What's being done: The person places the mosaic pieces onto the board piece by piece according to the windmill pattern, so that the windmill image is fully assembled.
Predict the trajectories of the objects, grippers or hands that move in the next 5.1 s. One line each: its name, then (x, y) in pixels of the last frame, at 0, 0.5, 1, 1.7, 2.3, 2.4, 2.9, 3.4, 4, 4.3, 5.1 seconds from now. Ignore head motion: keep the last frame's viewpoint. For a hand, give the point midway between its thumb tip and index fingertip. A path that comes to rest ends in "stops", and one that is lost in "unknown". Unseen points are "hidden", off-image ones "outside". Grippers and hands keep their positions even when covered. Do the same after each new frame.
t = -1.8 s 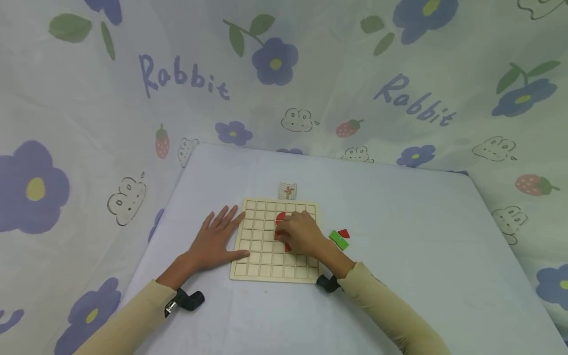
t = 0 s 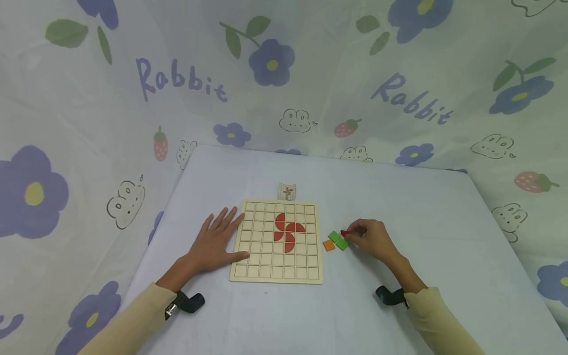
red quarter-circle tile: (344, 233) (335, 222) (303, 224) (269, 225) (265, 232) (265, 235) stops
right hand: (343, 237) (327, 224) (297, 225) (262, 225) (257, 231) (256, 235) (255, 238) (260, 241) (261, 239) (267, 240) (320, 241)

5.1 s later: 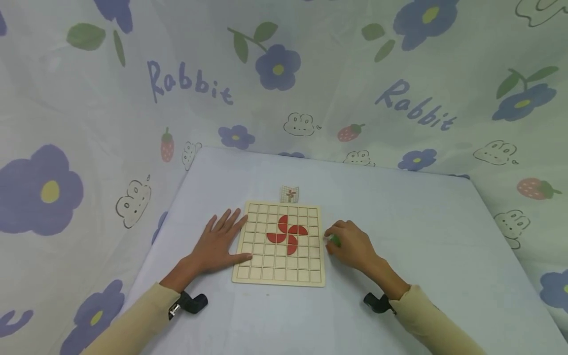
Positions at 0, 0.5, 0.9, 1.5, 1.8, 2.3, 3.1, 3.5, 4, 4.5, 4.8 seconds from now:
green square tile: (346, 246) (347, 245) (347, 240) (312, 242) (290, 246) (279, 250) stops
right hand: (323, 243) (338, 249) (338, 246) (301, 245) (279, 249) (272, 257) (273, 258) (279, 258) (308, 253) (328, 258) (332, 260)

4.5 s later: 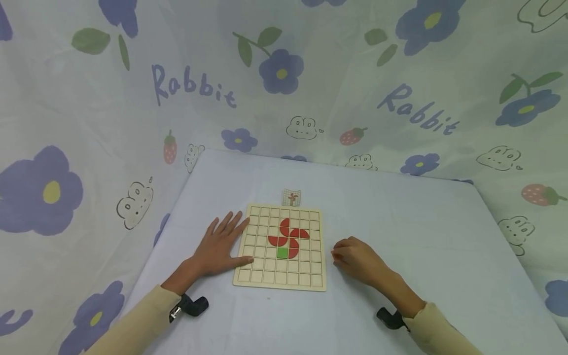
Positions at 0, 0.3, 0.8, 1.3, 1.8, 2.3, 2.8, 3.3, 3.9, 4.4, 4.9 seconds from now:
orange square tile: (335, 254) (337, 255) (315, 253) (282, 262) stops
green square tile: (341, 246) (341, 246) (341, 246) (341, 246) (341, 246) (341, 246) (341, 246) (343, 248) (344, 250) (315, 259) (279, 275)
right hand: (330, 261) (333, 263) (310, 261) (278, 271) (274, 272) (273, 273) (292, 265) (328, 250) (340, 256) (310, 268) (278, 285)

